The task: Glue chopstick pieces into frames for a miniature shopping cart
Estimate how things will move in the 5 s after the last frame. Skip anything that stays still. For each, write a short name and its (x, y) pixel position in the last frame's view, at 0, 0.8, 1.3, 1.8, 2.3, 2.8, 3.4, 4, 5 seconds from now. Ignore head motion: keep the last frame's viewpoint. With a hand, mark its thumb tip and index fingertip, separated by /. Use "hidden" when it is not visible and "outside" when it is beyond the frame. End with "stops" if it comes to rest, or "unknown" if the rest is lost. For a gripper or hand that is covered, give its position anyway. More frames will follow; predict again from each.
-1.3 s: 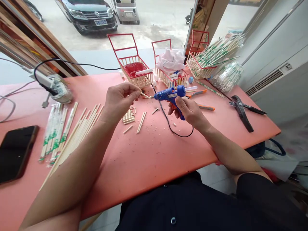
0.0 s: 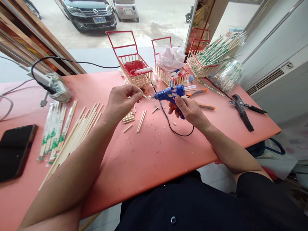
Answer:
blue hot glue gun: (172, 94) (159, 88) (162, 85) (158, 82) (158, 84) (159, 85) (158, 85) (160, 70) (173, 84)
short chopstick piece: (146, 97) (115, 83) (118, 83) (123, 88) (134, 100) (142, 107) (143, 106) (143, 106) (129, 93)
long chopstick piece: (142, 121) (142, 121) (142, 121) (142, 121) (142, 121) (142, 121) (142, 121) (142, 121) (117, 111)
left hand: (140, 95)/(142, 97) (108, 79)/(110, 80) (110, 79)/(112, 80) (116, 82)/(117, 85) (130, 95)/(131, 98) (139, 103)/(141, 105) (140, 102)/(143, 103) (141, 103)/(143, 104) (128, 92)/(122, 94)
right hand: (175, 92)/(170, 108) (156, 80)/(161, 99) (157, 77)/(162, 92) (154, 75)/(158, 90) (155, 78)/(159, 93) (157, 80)/(160, 94) (156, 80)/(159, 94) (160, 56)/(158, 81) (182, 79)/(170, 101)

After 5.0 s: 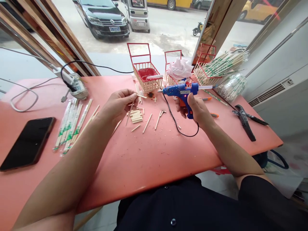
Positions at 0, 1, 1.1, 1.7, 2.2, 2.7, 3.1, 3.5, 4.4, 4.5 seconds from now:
blue hot glue gun: (183, 92) (173, 105) stops
short chopstick piece: (141, 96) (139, 108) stops
long chopstick piece: (130, 112) (135, 136) stops
left hand: (140, 96)/(135, 97) (140, 110)/(137, 110) (138, 112)/(137, 111) (137, 112)/(139, 112) (137, 112)/(140, 111) (138, 112)/(139, 111) stops
right hand: (191, 88)/(178, 106) (177, 107)/(171, 121) (176, 107)/(170, 122) (175, 108)/(172, 121) (175, 108)/(173, 121) (176, 107)/(174, 121) (175, 108)/(174, 122) (176, 107)/(175, 122) stops

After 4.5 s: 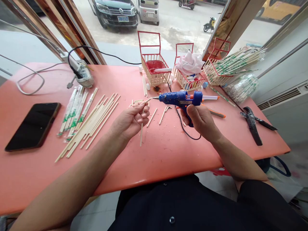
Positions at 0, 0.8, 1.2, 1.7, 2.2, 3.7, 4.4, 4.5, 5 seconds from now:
blue hot glue gun: (182, 99) (182, 101) (182, 102) (181, 101) (180, 101) (212, 103) (210, 105) stops
short chopstick piece: (146, 101) (147, 101) (147, 102) (149, 103) (146, 102) (123, 86) (130, 89) (132, 90) (127, 84)
long chopstick piece: (141, 129) (142, 129) (141, 128) (140, 126) (142, 127) (129, 117) (133, 118) (134, 118) (128, 111)
left hand: (146, 105)/(145, 103) (143, 105)/(146, 104) (143, 105)/(145, 105) (146, 105)/(146, 107) (151, 101)/(145, 105) (129, 86)/(120, 88) (136, 86)/(128, 90) (137, 86)/(129, 90) (128, 82)/(122, 86)
right hand: (189, 101)/(184, 119) (186, 104)/(182, 119) (184, 105)/(182, 119) (187, 102)/(183, 119) (179, 113)/(177, 107) (209, 109)/(211, 103) (210, 107)/(212, 91) (192, 110)/(187, 102) (163, 114)/(164, 116)

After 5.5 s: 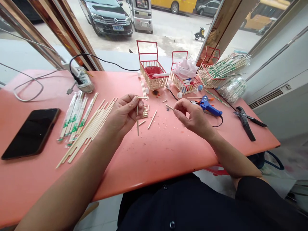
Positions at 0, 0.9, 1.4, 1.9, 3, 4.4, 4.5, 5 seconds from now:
short chopstick piece: (142, 98) (157, 106) (157, 106) (125, 86) (99, 72) (121, 85) (122, 84) (134, 92)
long chopstick piece: (138, 118) (153, 125) (154, 125) (129, 111) (112, 102) (125, 110) (125, 110) (136, 116)
long chopstick piece: (173, 110) (172, 117) (172, 118) (164, 123) (166, 129) stops
long chopstick piece: hidden hidden hidden hidden hidden (176, 106) (174, 106) (170, 109)
left hand: (144, 96)/(139, 101) (155, 105)/(150, 109) (156, 105)/(151, 110) (121, 88)/(118, 90) (95, 78)/(91, 74) (115, 90)/(116, 88) (116, 89)/(117, 88) (133, 91)/(129, 96)
right hand: (174, 110)/(176, 113) (163, 114)/(170, 116) (163, 115)/(170, 116) (163, 123)/(165, 125) (148, 98)/(148, 95) (182, 100)/(186, 99) (175, 97)/(180, 96) (163, 97)/(170, 103)

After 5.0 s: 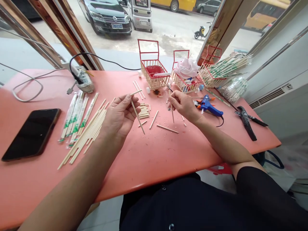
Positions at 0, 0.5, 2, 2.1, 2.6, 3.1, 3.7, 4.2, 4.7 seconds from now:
short chopstick piece: (136, 92) (156, 107) (159, 108) stops
long chopstick piece: (138, 116) (155, 128) (157, 128) (157, 128) (158, 128) (157, 128) (158, 128) stops
long chopstick piece: (172, 109) (174, 120) (172, 123) stops
left hand: (135, 91)/(131, 96) (155, 106)/(151, 109) (157, 107)/(153, 111) (157, 107)/(153, 110) (162, 112)/(155, 109) (160, 111)/(155, 110) stops
right hand: (165, 97)/(172, 103) (165, 111)/(172, 116) (162, 114)/(170, 119) stops

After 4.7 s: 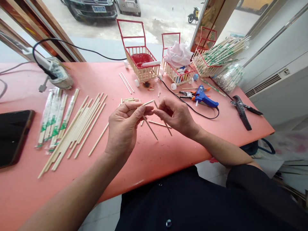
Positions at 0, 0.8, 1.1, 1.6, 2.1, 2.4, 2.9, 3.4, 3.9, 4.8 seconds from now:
long chopstick piece: (163, 118) (163, 118) (163, 118) (164, 118) (164, 117) (163, 112) (164, 112) (164, 110) (166, 115) (164, 115)
right hand: (149, 111)/(163, 114) (149, 110)/(162, 114) (149, 110)/(163, 113) (149, 110)/(163, 113) (149, 111)/(164, 113) (151, 110)/(165, 113) (153, 109)/(166, 114) (154, 106)/(168, 112) (153, 107)/(165, 112) (152, 109)/(164, 113)

